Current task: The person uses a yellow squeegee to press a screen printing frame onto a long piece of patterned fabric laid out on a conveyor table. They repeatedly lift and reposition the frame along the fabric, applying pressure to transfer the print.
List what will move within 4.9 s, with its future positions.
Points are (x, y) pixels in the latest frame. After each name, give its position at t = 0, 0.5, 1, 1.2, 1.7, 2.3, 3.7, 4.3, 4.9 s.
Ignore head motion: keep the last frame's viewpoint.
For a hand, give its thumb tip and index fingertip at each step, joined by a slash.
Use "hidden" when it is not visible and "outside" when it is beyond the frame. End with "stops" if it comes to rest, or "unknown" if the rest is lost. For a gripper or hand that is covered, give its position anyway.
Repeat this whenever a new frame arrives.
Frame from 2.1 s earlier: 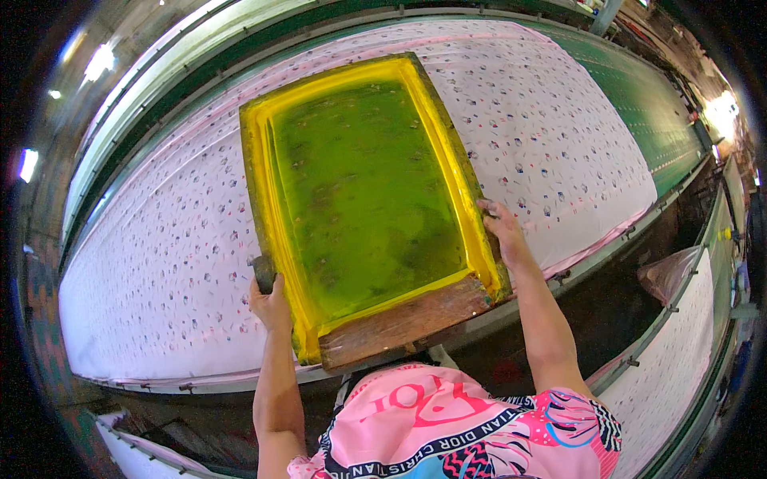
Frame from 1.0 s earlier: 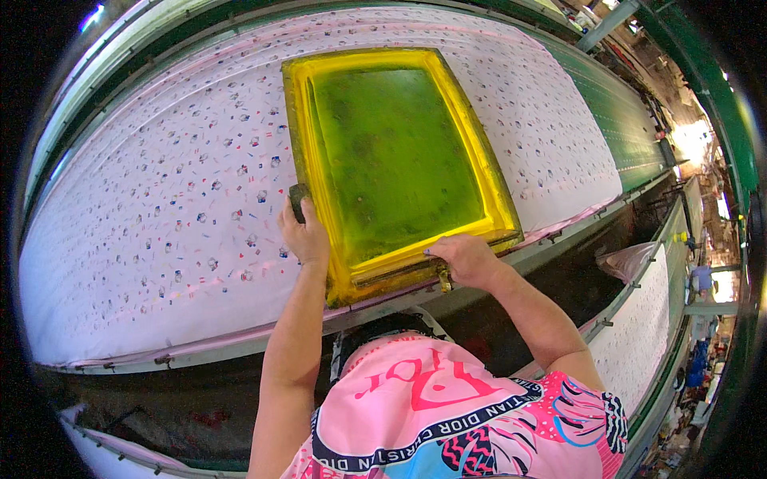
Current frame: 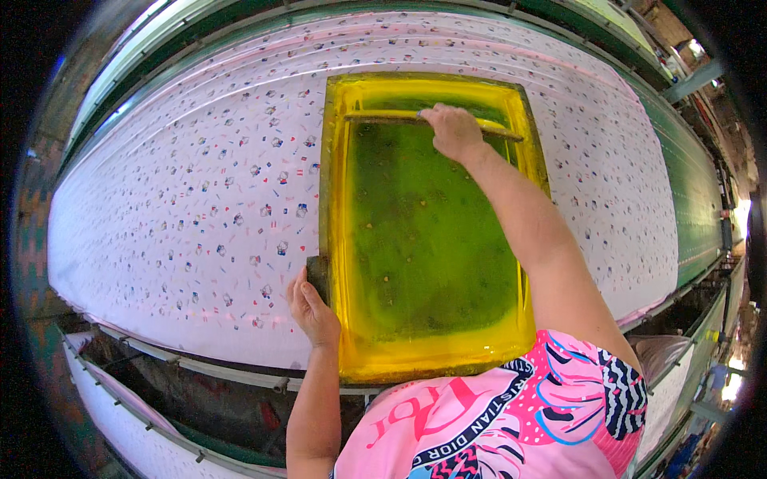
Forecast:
yellow-edged screen printing frame with green mesh: (434, 216) (429, 211) (433, 221) (432, 224) (440, 232) (438, 212) (502, 217) (619, 220) (636, 219)
wooden squeegee: (434, 123) (440, 95) (447, 135) (450, 188) (458, 318) (452, 354) (487, 345) (611, 311) (630, 304)
left hand: (307, 282)/(306, 269) (306, 288)/(303, 275) (306, 278)/(301, 268) (308, 269)/(302, 258) (330, 259)/(312, 249) (317, 256)/(300, 260) (340, 261)/(333, 254) (549, 249)/(544, 241) (592, 252)/(589, 245)
right hand: (442, 128)/(424, 115) (451, 97)/(434, 83) (455, 139)/(437, 124) (460, 194)/(441, 180) (461, 325)/(447, 312) (450, 372)/(452, 355) (577, 278)/(585, 267) (647, 261)/(649, 255) (656, 263)/(658, 256)

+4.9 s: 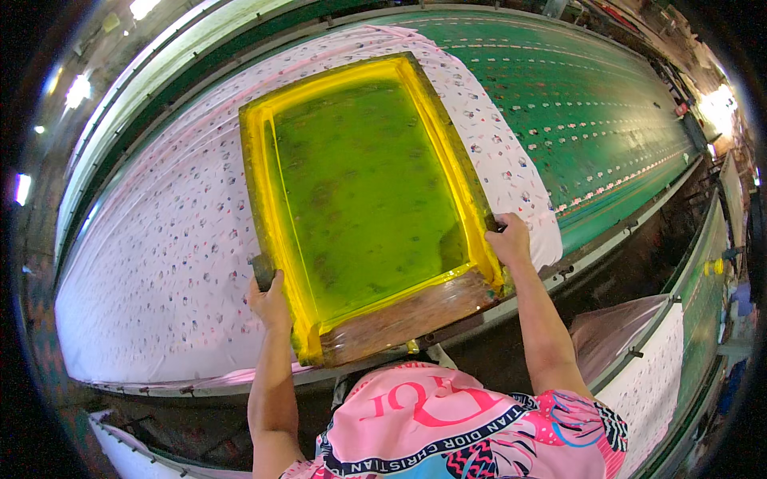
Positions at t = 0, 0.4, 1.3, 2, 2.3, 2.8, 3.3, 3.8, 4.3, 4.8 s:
yellow-edged screen printing frame with green mesh: (366, 198) (374, 200) (361, 212) (362, 204) (364, 197) (365, 197) (371, 204) (375, 206) (382, 198) (380, 196)
wooden squeegee: (407, 319) (408, 319) (404, 312) (354, 149) (342, 115) (351, 97) (367, 153) (408, 264) (417, 311) (412, 310)
left hand: (278, 274)/(271, 269) (291, 270)/(284, 268) (281, 270)/(274, 257) (275, 283)/(274, 270) (273, 288)/(270, 276) (272, 293)/(270, 282) (271, 283)/(269, 273) (281, 262)/(269, 256) (290, 254)/(273, 255) (271, 269)/(262, 269)
right hand: (488, 233)/(496, 219) (454, 311)/(440, 287) (422, 315)/(403, 305) (365, 151)/(349, 146) (348, 114)/(335, 110) (361, 95)/(345, 91) (379, 153)/(364, 151) (415, 266)/(401, 261) (414, 332)/(411, 307) (478, 261)/(479, 226)

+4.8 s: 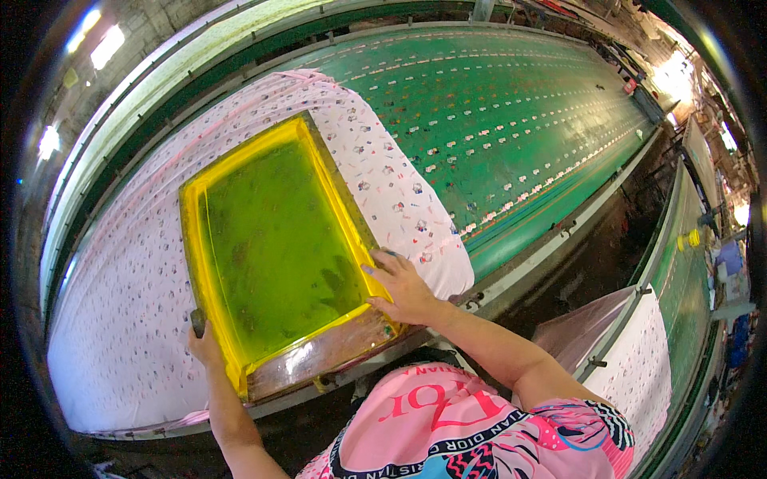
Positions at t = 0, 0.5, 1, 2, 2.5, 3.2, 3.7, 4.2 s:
yellow-edged screen printing frame with green mesh: (278, 249) (280, 249) (308, 229) (664, 259) (678, 360) (642, 407) (635, 415) (613, 413)
wooden squeegee: (324, 353) (324, 359) (341, 337) (615, 268) (654, 314) (626, 349) (621, 358) (627, 362)
left hand: (206, 322)/(201, 322) (208, 327)/(204, 326) (220, 282)/(218, 278) (623, 158)/(618, 144) (690, 282)/(691, 279) (665, 339)/(667, 340) (663, 346)/(665, 347) (654, 348)/(656, 347)
right hand: (370, 303)/(364, 267) (391, 271)/(391, 249) (425, 239)/(411, 216) (659, 341)/(661, 332) (642, 405)/(638, 410) (585, 441)/(582, 446) (579, 442)/(574, 452) (618, 365)/(625, 369)

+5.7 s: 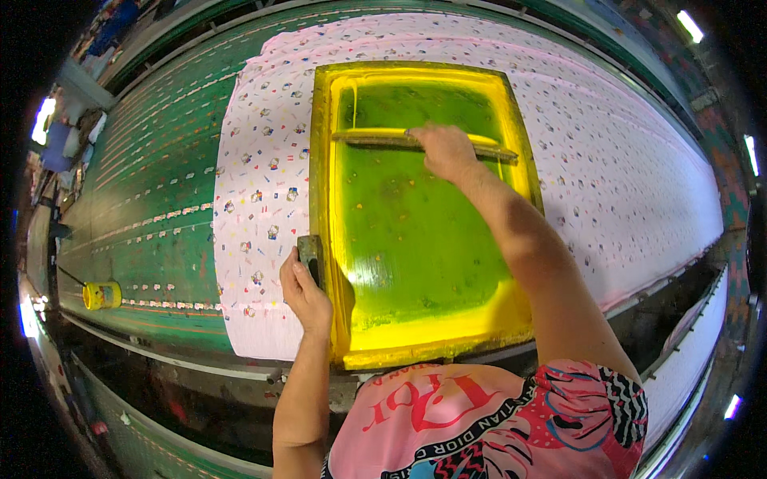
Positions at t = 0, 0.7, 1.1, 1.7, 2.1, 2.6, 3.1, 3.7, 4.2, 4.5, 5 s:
yellow-edged screen printing frame with green mesh: (425, 204) (421, 197) (421, 203) (433, 214) (436, 211) (444, 211) (440, 204) (444, 195) (567, 188) (608, 195) (627, 202)
wooden squeegee: (425, 144) (430, 81) (435, 125) (455, 288) (448, 330) (441, 329) (441, 336) (443, 337) (561, 302) (606, 290) (631, 287)
left hand: (297, 263)/(296, 249) (294, 272)/(295, 265) (297, 258)/(299, 262) (327, 245)/(313, 248) (326, 242)/(310, 242) (301, 242)/(291, 246) (302, 251)/(296, 251) (295, 251)/(289, 245) (441, 216)/(431, 207) (540, 218)/(533, 209) (587, 232)/(582, 224)
right hand: (434, 153)/(415, 135) (436, 85)/(423, 72) (441, 127)/(423, 114) (463, 293)/(447, 278) (447, 349)/(444, 326) (524, 305)/(530, 286) (524, 270)/(534, 260) (536, 262)/(544, 252) (618, 236)/(621, 233) (638, 240)/(638, 234) (651, 244)/(651, 238)

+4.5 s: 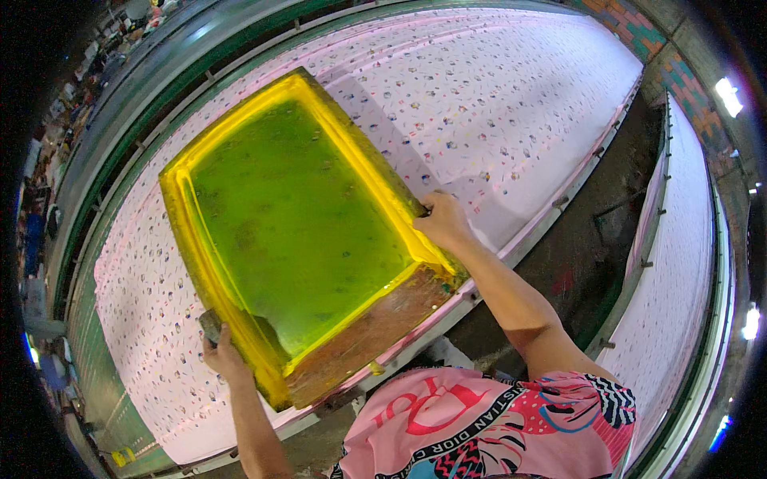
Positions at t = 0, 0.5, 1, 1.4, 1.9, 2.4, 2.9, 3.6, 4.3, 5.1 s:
yellow-edged screen printing frame with green mesh: (297, 228) (367, 186) (363, 195) (369, 193) (369, 201) (363, 195) (360, 190) (360, 189) (371, 193) (374, 191)
wooden squeegee: (369, 336) (449, 288) (444, 296) (447, 276) (443, 280) (393, 215) (326, 127) (319, 109) (399, 208) (449, 278)
left hand: (223, 326)/(218, 321) (298, 290)/(287, 285) (305, 287)/(296, 285) (311, 279)/(303, 283) (294, 283)/(287, 274) (294, 290)/(288, 279) (295, 299)/(288, 291) (298, 300)/(288, 295) (297, 280)/(282, 282) (302, 275)/(287, 280)
right hand: (417, 221)/(422, 207) (484, 186)/(485, 175) (481, 236)/(466, 211) (462, 277)/(442, 272) (464, 284)/(441, 279) (407, 222)/(381, 215) (331, 132)/(312, 127) (324, 106)/(307, 104) (409, 207)/(390, 205) (458, 301)/(443, 280)

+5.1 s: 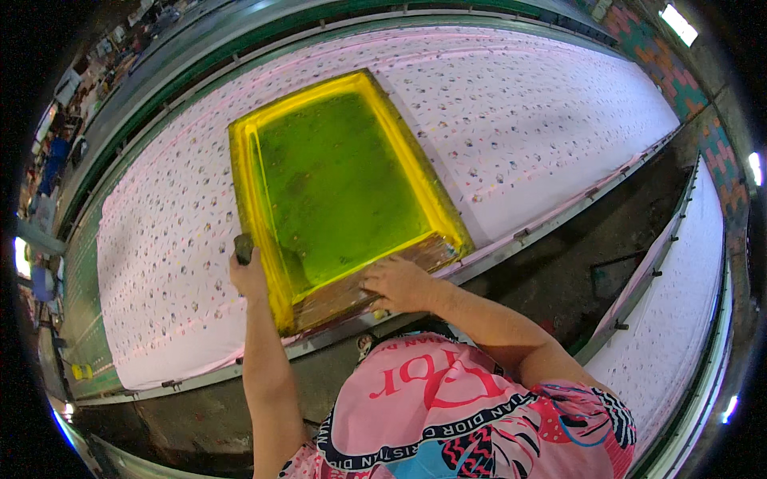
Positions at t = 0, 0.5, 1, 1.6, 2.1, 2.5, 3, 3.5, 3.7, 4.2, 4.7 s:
yellow-edged screen printing frame with green mesh: (338, 192) (337, 185) (333, 188) (366, 155) (476, 118) (519, 115) (528, 116) (520, 128) (523, 128) (536, 124) (534, 123)
wooden squeegee: (374, 284) (370, 290) (375, 294) (407, 266) (519, 206) (565, 193) (573, 190) (577, 185) (575, 178) (573, 183) (543, 144)
left hand: (255, 250)/(244, 252) (243, 258)/(239, 262) (251, 265)/(247, 266) (264, 242)/(261, 239) (391, 171)/(383, 170) (472, 159)/(463, 156) (490, 158)/(481, 157) (490, 161)/(480, 159) (488, 161)/(476, 160) (496, 147)/(475, 150) (495, 150)/(477, 151)
right hand: (377, 308)/(368, 284) (440, 220)/(444, 198) (439, 210)/(445, 197) (466, 174)/(471, 164) (547, 146)/(545, 140) (578, 148)/(576, 143) (583, 150)/(580, 144) (591, 194)/(580, 181) (587, 184)/(576, 174) (585, 187)/(574, 178) (552, 148)/(540, 138)

